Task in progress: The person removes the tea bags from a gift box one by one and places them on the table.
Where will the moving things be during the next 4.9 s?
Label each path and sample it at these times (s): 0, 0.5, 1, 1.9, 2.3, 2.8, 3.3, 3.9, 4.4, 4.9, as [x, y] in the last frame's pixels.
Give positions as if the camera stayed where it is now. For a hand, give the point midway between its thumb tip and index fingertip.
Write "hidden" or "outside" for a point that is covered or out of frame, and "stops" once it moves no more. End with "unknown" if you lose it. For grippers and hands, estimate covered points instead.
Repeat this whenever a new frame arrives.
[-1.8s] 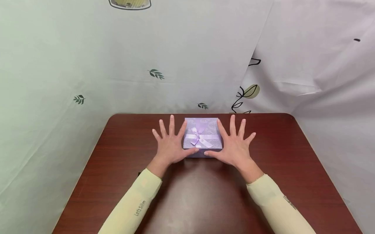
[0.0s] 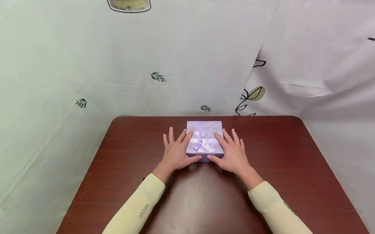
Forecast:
purple gift box lid with ribbon bow: [205, 137] [205, 137] [205, 136] [204, 133] [200, 132] [195, 131] [189, 132] [183, 132] [177, 132] [172, 133]

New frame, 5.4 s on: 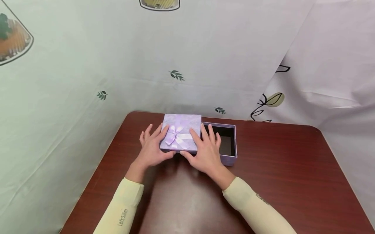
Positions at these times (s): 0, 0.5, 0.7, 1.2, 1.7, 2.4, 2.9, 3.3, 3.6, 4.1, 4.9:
purple gift box lid with ribbon bow: [181, 133] [174, 132] [170, 132] [165, 133] [162, 135] [161, 138] [160, 140] [160, 141] [160, 142] [160, 143] [163, 145]
left hand: [168, 139] [161, 140] [158, 140] [153, 141] [150, 143] unknown
right hand: [183, 141] [176, 141] [173, 141] [167, 142] [164, 144] [162, 147] [161, 149] unknown

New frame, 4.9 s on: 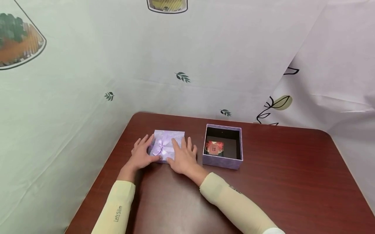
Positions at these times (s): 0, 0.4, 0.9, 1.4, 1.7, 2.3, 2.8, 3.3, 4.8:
left hand: [153, 146] [155, 144] [163, 141] [175, 140] [183, 139] [196, 139] [205, 142] [210, 145] [210, 145]
right hand: [166, 149] [168, 145] [179, 137] [192, 135] [200, 133] [210, 134] [216, 136] [217, 140] [219, 143]

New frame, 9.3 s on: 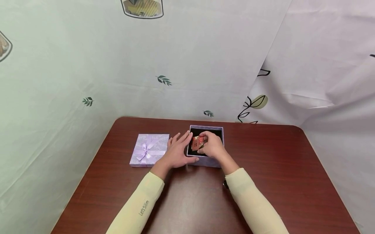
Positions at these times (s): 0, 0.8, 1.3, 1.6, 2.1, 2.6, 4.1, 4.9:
red and dark green tea bag: [199, 144] [212, 136] [223, 136] [229, 137] [239, 138] [244, 142] [239, 147] [239, 147]
right hand: [196, 145] [211, 136] [225, 135] [232, 136] [242, 138] [246, 141] [245, 144] [239, 134]

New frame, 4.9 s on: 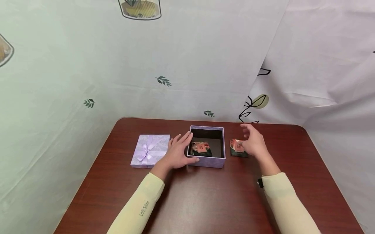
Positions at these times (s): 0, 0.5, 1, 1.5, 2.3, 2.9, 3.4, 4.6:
right hand: [239, 134] [226, 132] [211, 138] [201, 144] [198, 148] [198, 147] [198, 144] [200, 142]

